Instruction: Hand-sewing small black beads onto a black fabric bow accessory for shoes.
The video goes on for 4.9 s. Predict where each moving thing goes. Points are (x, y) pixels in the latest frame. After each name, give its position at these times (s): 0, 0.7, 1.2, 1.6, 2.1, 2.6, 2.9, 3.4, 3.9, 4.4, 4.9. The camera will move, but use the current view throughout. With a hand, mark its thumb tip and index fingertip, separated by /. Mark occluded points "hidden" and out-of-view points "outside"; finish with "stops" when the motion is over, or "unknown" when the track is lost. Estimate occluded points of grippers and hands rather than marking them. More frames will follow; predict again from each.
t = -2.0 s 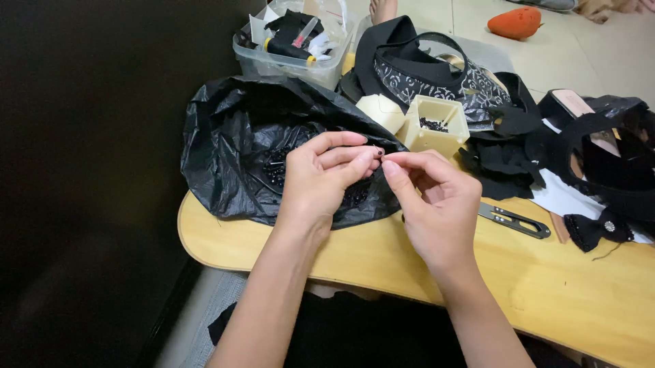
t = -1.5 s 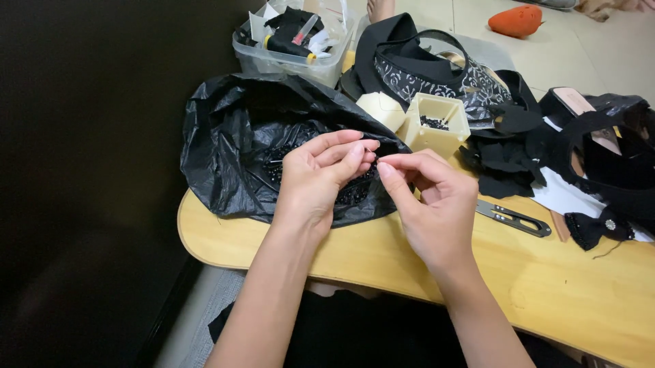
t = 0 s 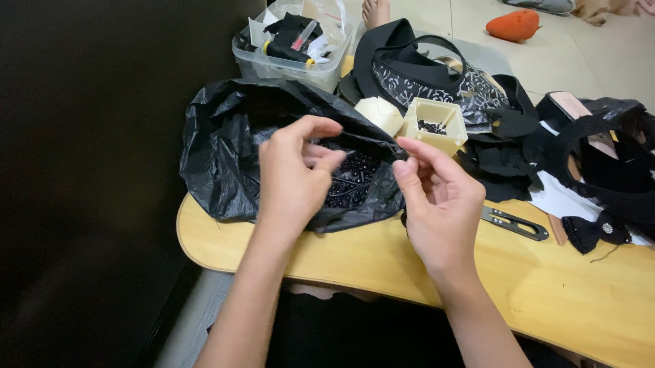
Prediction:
sewing needle with thread: (397, 146) (387, 150) (386, 150) (380, 158) (380, 158) (381, 157) (382, 158) (385, 155) (387, 154) (390, 153) (414, 156)
small black bead: hidden hidden hidden (375, 150) (373, 148) (375, 150) (376, 151) (387, 160) (389, 159) hidden hidden
left hand: (341, 160)/(340, 131) (333, 164)/(323, 164) (334, 138)/(332, 145) (372, 143)/(366, 141) (371, 142)/(365, 143) (374, 144)/(365, 140) (375, 145)/(366, 140) (380, 145)/(368, 138) (377, 139)/(367, 135) (384, 141)/(371, 134) (412, 159)/(388, 129)
right hand: (398, 163)/(398, 139) (396, 164)/(388, 150) (395, 164)/(388, 151) (382, 168)/(381, 159) (384, 168)/(382, 159) (385, 169)/(383, 160) (385, 168)/(383, 158) (389, 165)/(387, 155) (391, 164)/(390, 156) (392, 162)/(390, 152) (401, 158)/(428, 134)

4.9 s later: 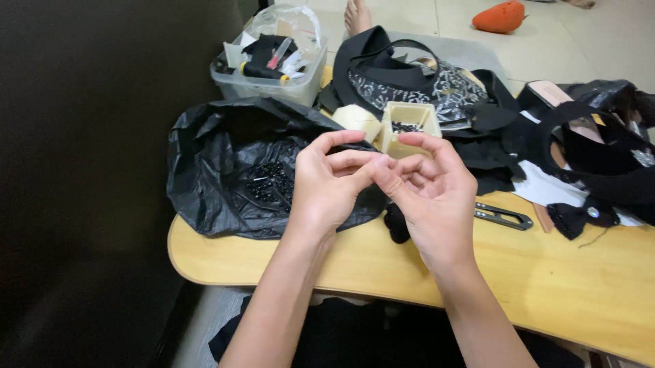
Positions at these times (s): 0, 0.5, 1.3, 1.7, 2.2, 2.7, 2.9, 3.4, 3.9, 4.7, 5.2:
black fabric bow with rhinestone center: (396, 223) (396, 223) (385, 225) (371, 232) (412, 187) (430, 213) (436, 219) (432, 224) (432, 219) (430, 220) (436, 220)
sewing needle with thread: (387, 159) (536, 164) (447, 158) (418, 205) (433, 181) (444, 183) (437, 186) (444, 190) (438, 186) (433, 185) (433, 184)
left hand: (388, 163)/(364, 135) (380, 188)/(394, 152) (428, 182)/(421, 148) (414, 178)/(418, 173) (419, 221)/(419, 167) (429, 201)/(427, 188) (434, 206)/(438, 198) (428, 209)/(433, 198) (426, 190)/(431, 190) (424, 191)/(428, 187) (416, 180)/(433, 196)
right hand: (374, 163)/(399, 138) (563, 148)/(552, 152) (446, 169)/(437, 144) (422, 211)/(416, 222) (437, 184)/(428, 204) (452, 190)/(441, 193) (445, 194)/(439, 193) (453, 199)/(448, 196) (447, 195)/(446, 184) (449, 190)/(444, 185) (447, 188)/(442, 183)

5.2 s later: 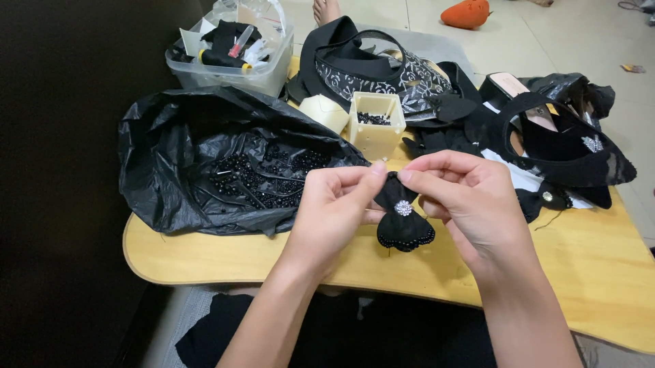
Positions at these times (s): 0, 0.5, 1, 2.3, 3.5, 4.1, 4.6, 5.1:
black fabric bow with rhinestone center: (402, 210) (398, 211) (398, 210) (328, 186) (339, 228) stops
sewing needle with thread: (398, 174) (401, 174) (413, 158) (426, 168) (433, 138) (422, 148) (421, 148) (373, 147)
left hand: (380, 170)/(398, 186) (392, 183)/(394, 180) (387, 182)/(393, 178) (318, 160)/(323, 156) (253, 170)/(258, 162) (279, 180)/(275, 185) (284, 181)/(283, 183) (292, 157)/(286, 145)
right hand: (412, 177)/(407, 173) (411, 178)/(408, 175) (428, 162)/(417, 162) (438, 172)/(432, 176) (436, 141)/(432, 157) (431, 150)/(434, 167) (428, 150)/(431, 166) (375, 152)/(372, 163)

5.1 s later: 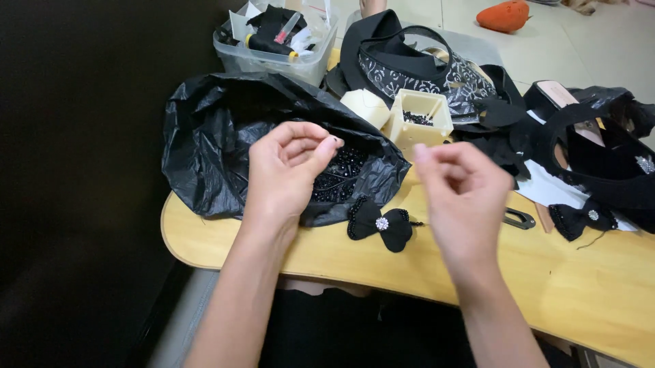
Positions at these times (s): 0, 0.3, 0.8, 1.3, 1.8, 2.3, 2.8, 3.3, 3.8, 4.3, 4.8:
sewing needle with thread: (418, 146) (369, 148) (367, 151) (367, 152) (384, 160) (387, 153) (367, 155) (368, 162) (390, 153) (554, 162) (546, 166)
small black bead: (335, 140) (355, 144) (363, 146) hidden hidden hidden hidden hidden hidden hidden hidden
left hand: (333, 149)/(328, 136) (349, 151)/(348, 140) (359, 154)/(351, 142) (361, 162)/(356, 144) (312, 172)/(312, 176) (321, 169)/(318, 174) (350, 156)/(342, 140) (354, 160)/(344, 140) (387, 181)/(384, 156) (406, 191)/(401, 155) (406, 173)/(400, 149)
right hand: (419, 151)/(415, 162) (375, 159)/(372, 164) (374, 160)/(372, 167) (372, 164)/(371, 170) (391, 160)/(383, 161) (394, 161)/(384, 155) (377, 173)/(361, 160) (376, 178)/(363, 161) (399, 173)/(390, 149) (574, 152)/(574, 161) (552, 173)/(554, 162)

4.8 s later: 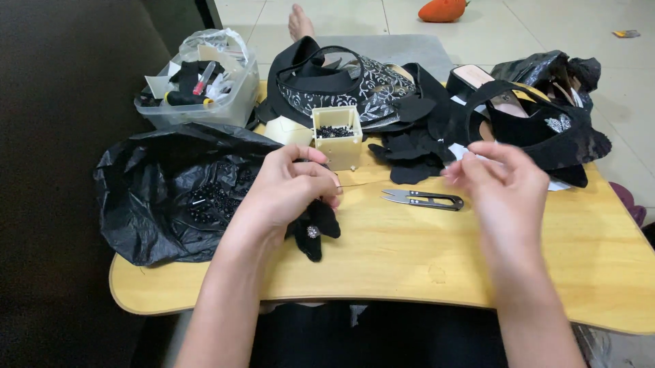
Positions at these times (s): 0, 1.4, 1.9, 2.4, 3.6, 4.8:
black fabric bow with rhinestone center: (314, 230) (341, 227) (362, 205) (372, 197) stops
sewing needle with thread: (463, 152) (379, 188) (380, 172) (383, 161) (378, 156) (374, 159)
left hand: (329, 185)/(323, 163) (353, 210)/(361, 201) (357, 189)/(363, 178) (361, 166)/(365, 166) (366, 164)/(368, 159) (362, 159)/(366, 160)
right hand: (468, 158)/(469, 148) (386, 187)/(378, 193) (392, 173)/(385, 175) (390, 170)/(390, 163) (392, 162)/(387, 158) (386, 165)/(385, 165)

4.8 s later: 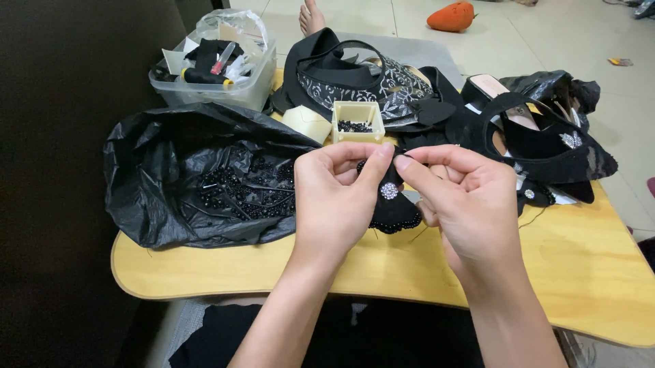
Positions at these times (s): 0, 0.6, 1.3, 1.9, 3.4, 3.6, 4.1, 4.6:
black fabric bow with rhinestone center: (391, 192) (392, 191) (340, 174) (305, 166) (364, 172) (363, 172) (367, 172) (381, 169)
sewing needle with thread: (397, 156) (397, 150) (407, 177) (463, 149) (376, 153) (376, 154) (384, 160) (392, 164)
left hand: (386, 155)/(388, 156) (387, 155)/(390, 159) (334, 141)/(336, 142) (296, 137)/(295, 138) (361, 145)/(361, 141) (362, 146)/(361, 142) (370, 157)/(370, 146) (381, 163)/(383, 151)
right hand: (409, 163)/(407, 162) (411, 159)/(408, 161) (417, 177)/(405, 191) (477, 149)/(467, 147) (394, 166)/(391, 193) (395, 169)/(392, 192) (396, 167)/(397, 199) (395, 175)/(386, 196)

